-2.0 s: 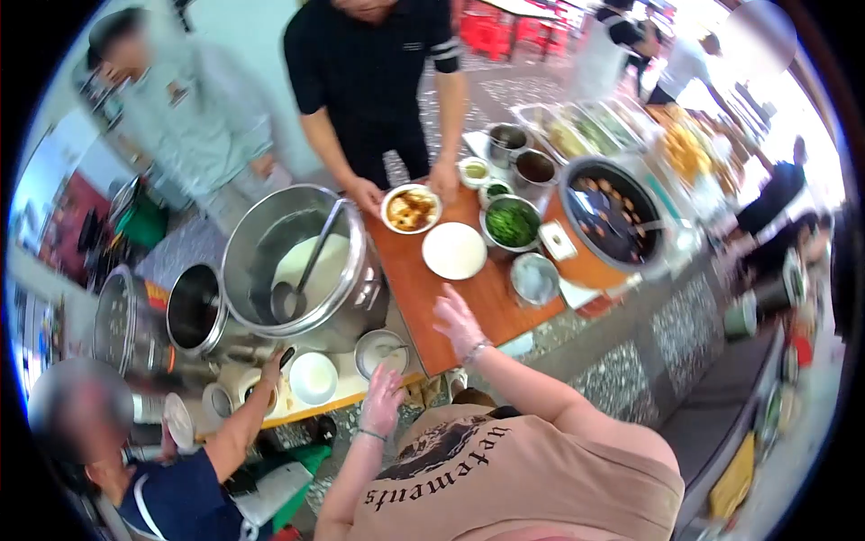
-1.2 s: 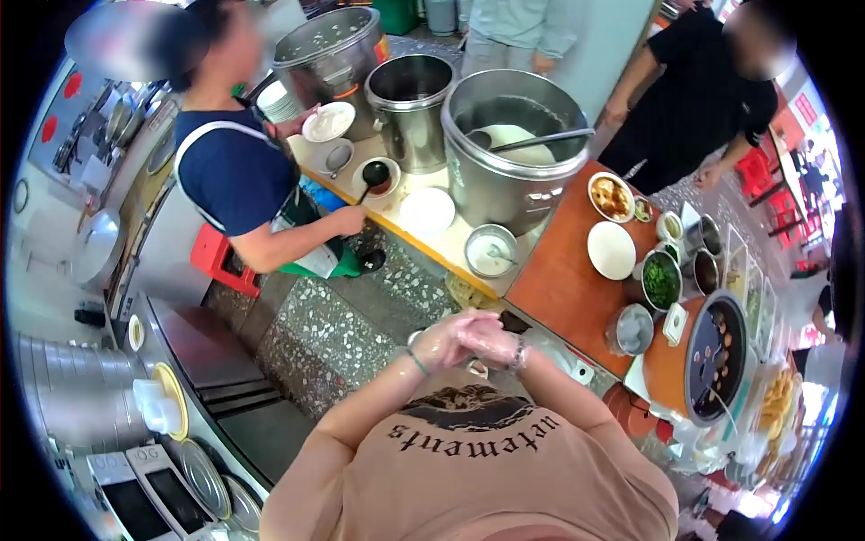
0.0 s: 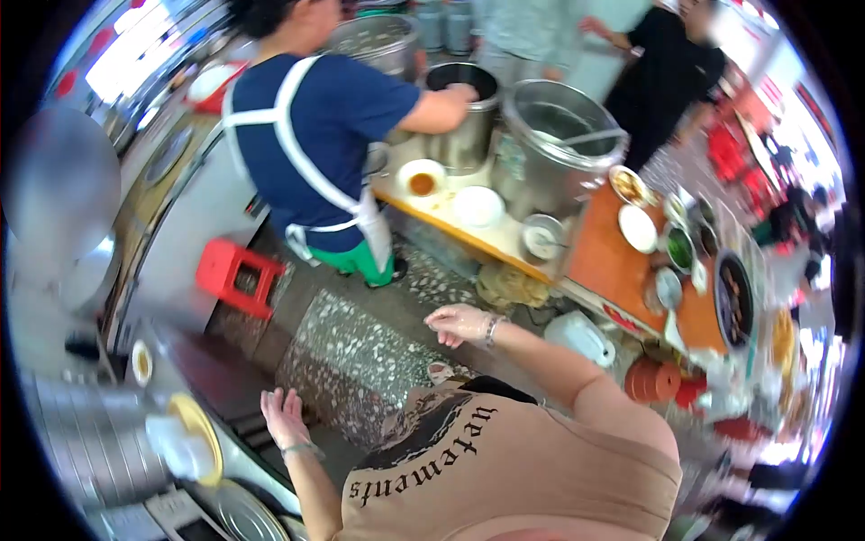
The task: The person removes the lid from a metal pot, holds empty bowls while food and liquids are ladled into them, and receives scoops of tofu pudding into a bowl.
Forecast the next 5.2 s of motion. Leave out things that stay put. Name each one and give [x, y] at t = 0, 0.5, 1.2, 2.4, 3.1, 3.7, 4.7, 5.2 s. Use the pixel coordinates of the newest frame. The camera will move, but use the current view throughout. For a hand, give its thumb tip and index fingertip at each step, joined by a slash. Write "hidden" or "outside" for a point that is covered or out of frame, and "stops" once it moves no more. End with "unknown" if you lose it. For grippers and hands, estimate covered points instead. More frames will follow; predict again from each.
white bowl: hidden hidden hidden [232, 113] [305, 94] [295, 78] [370, 302] [555, 256]
left hand: [270, 397]/[265, 393] [217, 476]/[216, 480] [219, 495]/[220, 497] [233, 208]/[234, 201] [298, 109]/[297, 106] [289, 69]/[289, 69] [357, 299]/[367, 301] [507, 265]/[519, 255]
right hand: [429, 323]/[427, 325] [288, 360]/[286, 362] [188, 456]/[189, 451] [333, 251]/[338, 253] [340, 282]/[347, 291] [328, 289]/[331, 300] [470, 355]/[476, 355] [625, 274]/[641, 275]

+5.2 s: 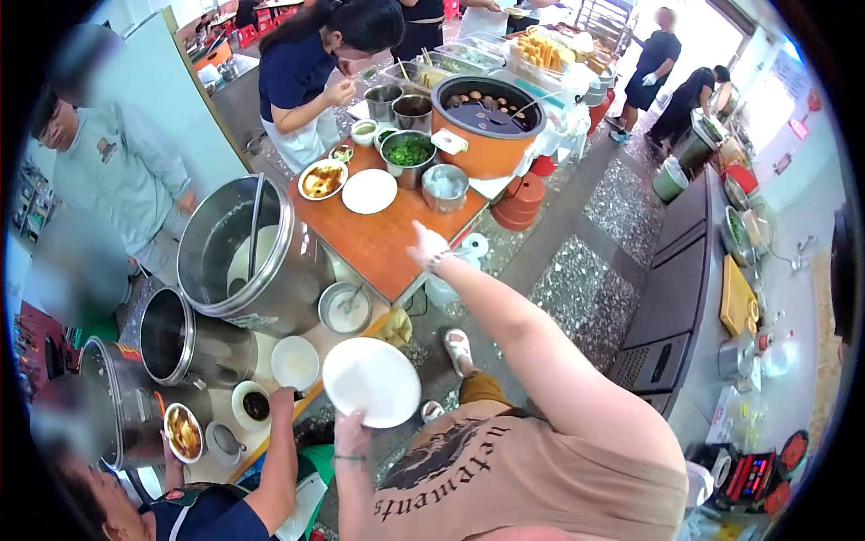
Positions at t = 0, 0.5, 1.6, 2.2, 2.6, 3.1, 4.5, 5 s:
white bowl: [370, 381] [335, 292] [327, 342] [314, 290] [310, 308] [305, 274] [306, 268] [266, 311]
left hand: [364, 411]/[354, 386] [345, 359]/[334, 349] [274, 419]/[287, 396] [342, 372]/[344, 368] [346, 388]/[348, 390] [314, 366]/[316, 354] [303, 351]/[301, 342] [272, 394]/[275, 380]
right hand: [411, 252]/[418, 227] [414, 220]/[405, 215] [409, 230]/[397, 211] [358, 285]/[358, 282] [385, 281]/[389, 277] [431, 251]/[436, 249] [414, 245]/[418, 246] [381, 239]/[393, 249]

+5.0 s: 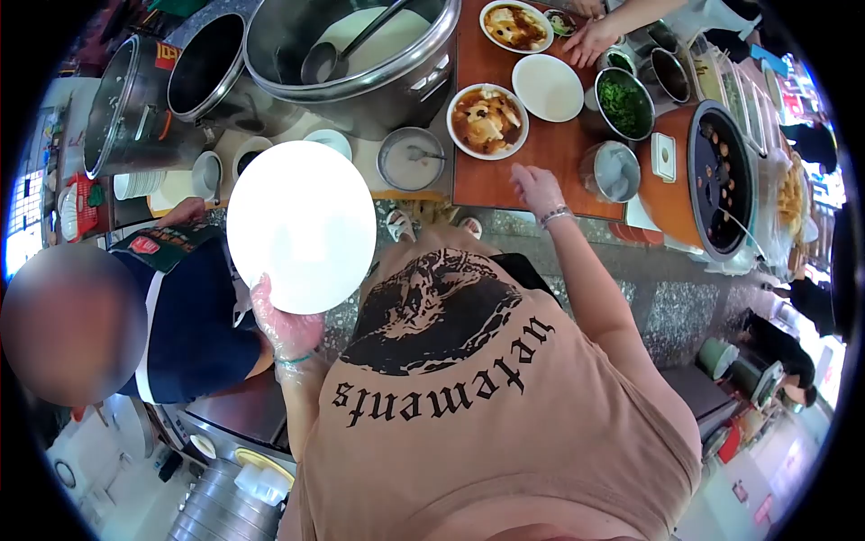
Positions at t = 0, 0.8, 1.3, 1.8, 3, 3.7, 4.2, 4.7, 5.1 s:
white bowl: [301, 226] [229, 222] [235, 231] [251, 222] [328, 183] [308, 183] [305, 178] [302, 181] [325, 182]
bowl of tofu pudding with brown sauce: [488, 122] [488, 122] [488, 122] [488, 122] [488, 122] [488, 122] [488, 122] [506, 103] [523, 81]
left hand: [260, 277]/[277, 245] [198, 260]/[214, 236] [203, 263]/[222, 243] [218, 250]/[235, 233] [291, 193]/[311, 185] [262, 212]/[282, 191] [253, 209]/[280, 182] [255, 209]/[279, 186] [280, 212]/[300, 190]
right hand: [516, 168]/[515, 185] [423, 175]/[427, 170] [419, 163]/[428, 162] [419, 178]/[422, 178] [436, 178]/[441, 180] [525, 139]/[529, 139] [468, 157]/[459, 149] [474, 137]/[478, 124] [514, 102]/[507, 99]

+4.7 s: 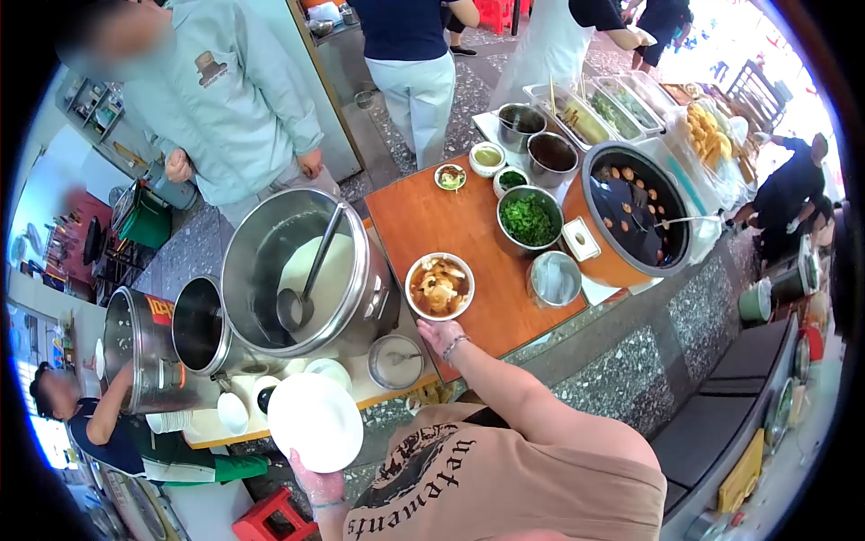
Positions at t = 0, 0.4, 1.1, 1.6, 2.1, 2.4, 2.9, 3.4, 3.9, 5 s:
white bowl: [315, 422] [331, 419] [360, 405] [322, 418] [274, 424] [262, 414] [258, 410] [259, 416] [258, 421] [234, 385]
bowl of tofu pudding with brown sauce: [439, 285] [444, 256] stops
long metal ladle: [314, 270] [314, 270] [314, 270] [322, 264] [336, 265] [344, 255] [341, 238] [341, 259] [333, 278] [335, 259]
left hand: [289, 451]/[300, 429] [308, 450]/[316, 429] [336, 442]/[342, 419] [299, 452]/[308, 432] [255, 452]/[263, 434] [243, 441]/[251, 424] [240, 441]/[247, 423] [242, 447]/[249, 428] [241, 451]/[247, 433] [211, 414]/[221, 394]
right hand: [429, 328]/[428, 313] [445, 279]/[440, 278] [479, 256]/[478, 241] [320, 244]/[312, 234] [330, 274]/[336, 261] [354, 276]/[347, 262] [356, 268]/[348, 257] [339, 290]/[345, 285] [317, 309]/[329, 307] [329, 316]/[336, 320]

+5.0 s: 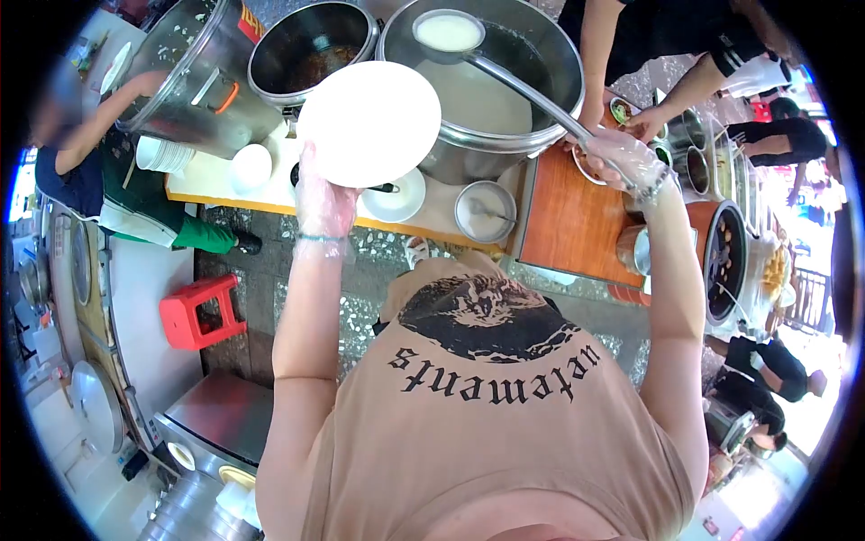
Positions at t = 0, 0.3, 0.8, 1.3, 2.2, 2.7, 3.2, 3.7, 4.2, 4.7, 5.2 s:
white bowl: [369, 123] [398, 85] [441, 56] [449, 57] [462, 59] [462, 59] [466, 56] [467, 52] [463, 76] [492, 128] [583, 165]
long metal ladle: [520, 88] [561, 84] [595, 94] [601, 102] [628, 83] [617, 95] [662, 78] [598, 85] [554, 100] [539, 94] [514, 74]
left hand: [304, 143]/[328, 126] [336, 91]/[360, 83] [384, 47]/[413, 51] [393, 48]/[423, 49] [405, 49]/[439, 52] [407, 50]/[439, 51] [408, 46]/[441, 48] [408, 40]/[440, 43] [404, 55]/[439, 56] [462, 106]/[482, 104] [568, 136]/[576, 140]
right hand: [588, 141]/[579, 148] [641, 159]/[624, 154] [679, 201]/[660, 185] [675, 223]/[663, 203] [689, 228]/[688, 196] [665, 238]/[672, 201] [689, 236]/[704, 193] [638, 232]/[660, 199] [594, 144]/[601, 155] [594, 76]/[589, 86] [670, 147]/[641, 138]

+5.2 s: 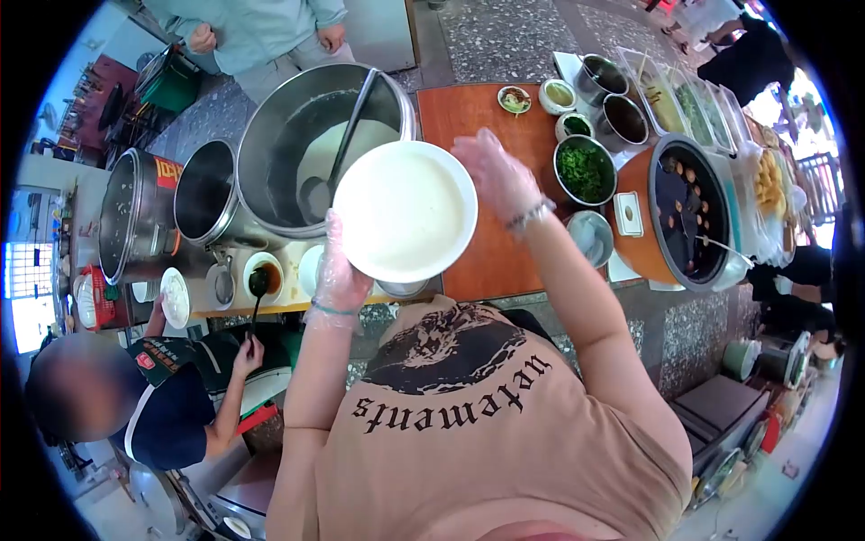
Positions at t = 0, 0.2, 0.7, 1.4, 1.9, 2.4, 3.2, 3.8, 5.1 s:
white bowl: [404, 211] [451, 206] [496, 181] [503, 172] stops
left hand: [331, 214]/[365, 200] [384, 197]/[418, 189] [454, 156]/[475, 162] [475, 149]/[474, 153] [447, 283]/[434, 256] [401, 329]/[401, 308] [619, 387]/[621, 361] [515, 342]/[505, 316] [528, 343]/[522, 317]
right hand: [484, 136]/[464, 142] [534, 165]/[490, 168] [549, 166]/[522, 162] [546, 164]/[527, 168] [492, 251]/[488, 250] [434, 366]/[439, 357] [597, 418]/[598, 395] [604, 385]/[618, 347] [544, 365]/[548, 344]

